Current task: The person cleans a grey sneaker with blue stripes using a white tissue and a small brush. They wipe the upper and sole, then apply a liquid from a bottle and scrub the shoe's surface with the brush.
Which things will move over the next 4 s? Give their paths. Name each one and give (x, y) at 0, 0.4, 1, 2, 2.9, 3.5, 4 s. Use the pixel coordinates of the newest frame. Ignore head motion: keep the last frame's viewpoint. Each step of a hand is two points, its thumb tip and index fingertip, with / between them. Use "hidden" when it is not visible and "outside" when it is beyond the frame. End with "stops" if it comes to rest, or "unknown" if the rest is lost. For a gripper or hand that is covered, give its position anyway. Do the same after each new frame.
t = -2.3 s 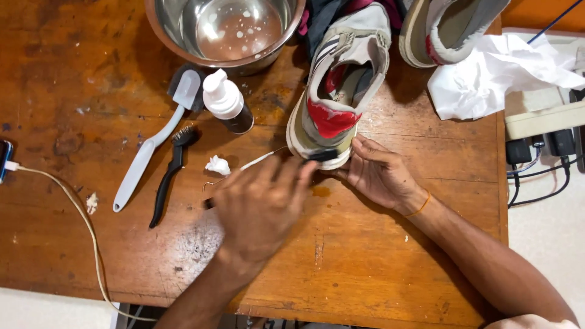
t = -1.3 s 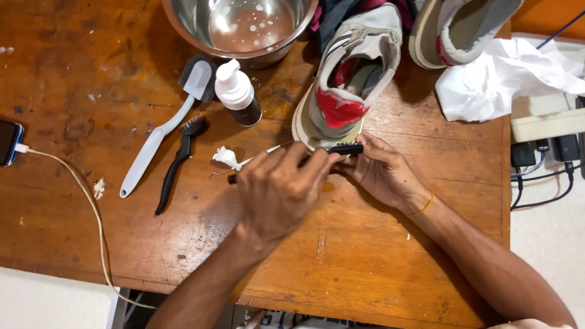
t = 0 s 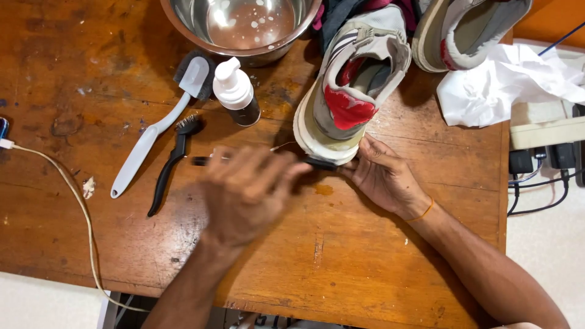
small straight black brush: (265, 163) (254, 145) (257, 139) (259, 140) (250, 142) (247, 152) (280, 175)
left hand: (306, 167)/(293, 164) (291, 155)/(279, 151) (293, 153)/(284, 146) (292, 149)/(282, 145) (284, 148)/(277, 148) (286, 155)/(280, 156) (328, 168)/(312, 164)

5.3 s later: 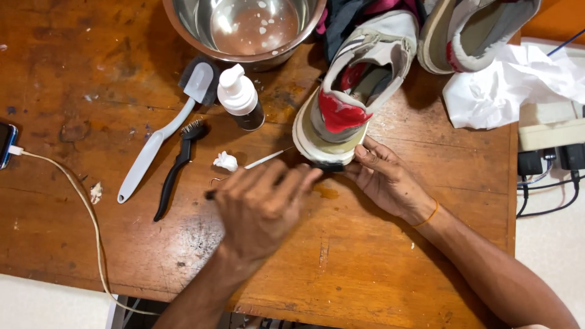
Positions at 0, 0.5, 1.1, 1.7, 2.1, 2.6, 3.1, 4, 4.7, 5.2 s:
small straight black brush: (274, 180) (282, 178) (252, 160) (269, 166) (288, 172) (258, 162) (287, 168) (290, 172) (281, 170) (269, 167)
left hand: (319, 170)/(301, 168) (326, 171)/(310, 167) (288, 153)/(282, 157) (310, 160)/(302, 166) (325, 166)/(318, 161) (296, 156)/(285, 154) (327, 166)/(319, 163) (331, 172)/(321, 172) (319, 170)/(311, 167) (310, 171)/(298, 168)

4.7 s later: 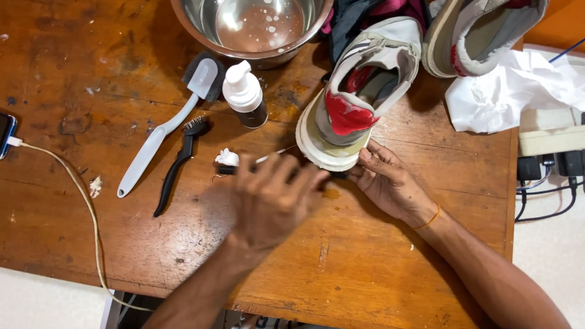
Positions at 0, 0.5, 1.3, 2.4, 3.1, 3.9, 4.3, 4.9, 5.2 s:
small straight black brush: (283, 172) (272, 168) (291, 175) (257, 165) (261, 161) (269, 168) (255, 170) (271, 178) (282, 177)
left hand: (322, 173)/(313, 170) (313, 173)/(301, 171) (333, 177)/(319, 172) (300, 160)/(286, 160) (304, 161)/(290, 161) (313, 167)/(301, 168) (298, 168)/(286, 170) (316, 176)/(304, 175) (323, 174)/(309, 174)

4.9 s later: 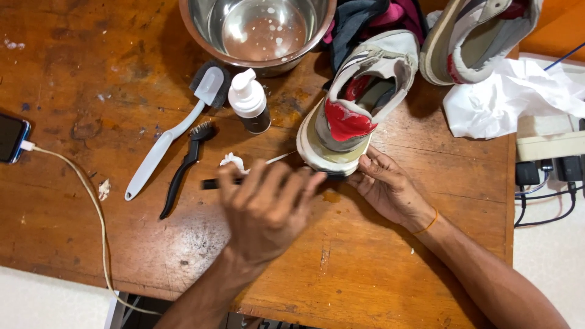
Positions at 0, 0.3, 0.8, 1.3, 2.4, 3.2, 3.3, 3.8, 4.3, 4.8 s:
small straight black brush: (273, 180) (284, 179) (258, 177) (287, 181) (272, 179) (277, 179) (295, 174) (271, 180) (291, 175) (273, 172)
left hand: (316, 177)/(305, 176) (322, 175)/(310, 176) (300, 169)/(288, 171) (326, 176)/(314, 176) (324, 166)/(298, 167) (328, 166)/(304, 164) (342, 166)/(318, 172) (329, 178)/(297, 172) (340, 167)/(314, 172) (324, 163)/(301, 161)

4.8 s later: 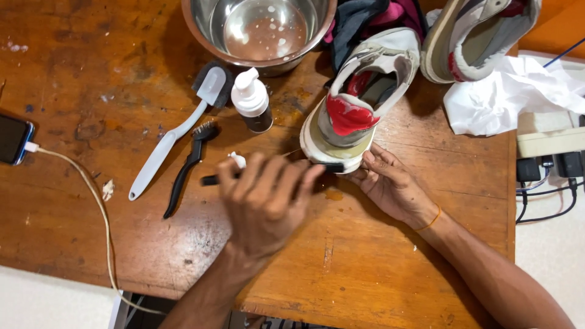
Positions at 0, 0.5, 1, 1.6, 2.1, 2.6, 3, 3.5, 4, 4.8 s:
grey sneaker with blue stripes and red heel: (360, 100) (361, 101) (364, 100) (366, 102) (395, 123) (402, 124) (404, 123) (404, 126) (400, 127) (399, 128)
small straight black brush: (272, 175) (281, 177) (263, 166) (255, 159) (304, 187) (311, 183) (312, 181) (316, 171) (311, 151) (314, 153)
left hand: (323, 166)/(300, 163) (328, 171)/(307, 171) (310, 158)/(287, 162) (295, 150)/(278, 151) (335, 190)/(330, 189) (346, 191)/(337, 190) (343, 187)/(337, 186) (348, 170)/(341, 172) (338, 143)/(331, 149) (341, 140)/(339, 149)
right hand: (365, 158)/(348, 140) (363, 160)/(349, 143) (368, 155)/(353, 147) (374, 157)/(358, 143) (412, 175)/(385, 157) (422, 173)/(392, 162) (424, 176)/(390, 161) (426, 173)/(389, 159) (428, 163)/(389, 151) (428, 168)/(387, 152)

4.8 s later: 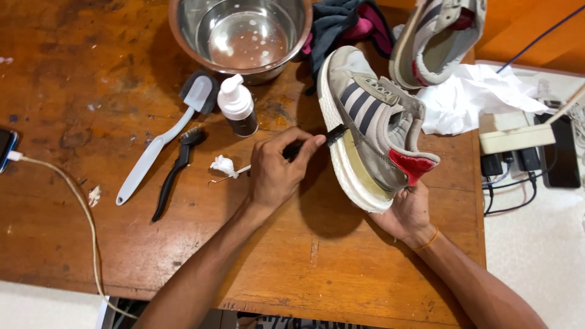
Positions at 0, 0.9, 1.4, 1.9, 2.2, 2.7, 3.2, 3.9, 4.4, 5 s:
grey sneaker with blue stripes and red heel: (373, 128) (363, 127) (350, 130) (337, 145) (339, 158) (357, 172) (345, 189) (359, 150) (358, 156) (357, 157)
small straight black brush: (295, 151) (297, 191) (308, 214) (263, 193) (270, 189) (310, 159) (293, 158) (235, 160) (245, 172) (241, 166)
left hand: (320, 138)/(318, 147) (326, 191)/(321, 193) (349, 217)/(334, 210) (280, 192)/(280, 180) (308, 219)/(287, 159) (335, 189)/(332, 173) (311, 179)/(311, 177) (266, 158)/(261, 147) (276, 171)/(271, 163) (275, 164)/(267, 158)
right hand: (400, 163)/(364, 150) (387, 174)/(359, 158) (375, 177)/(360, 177) (350, 200)/(334, 184) (342, 211)/(327, 197) (359, 231)/(330, 227) (376, 216)/(389, 123) (375, 189)/(394, 117) (365, 206)/(395, 125) (363, 202)/(402, 132)

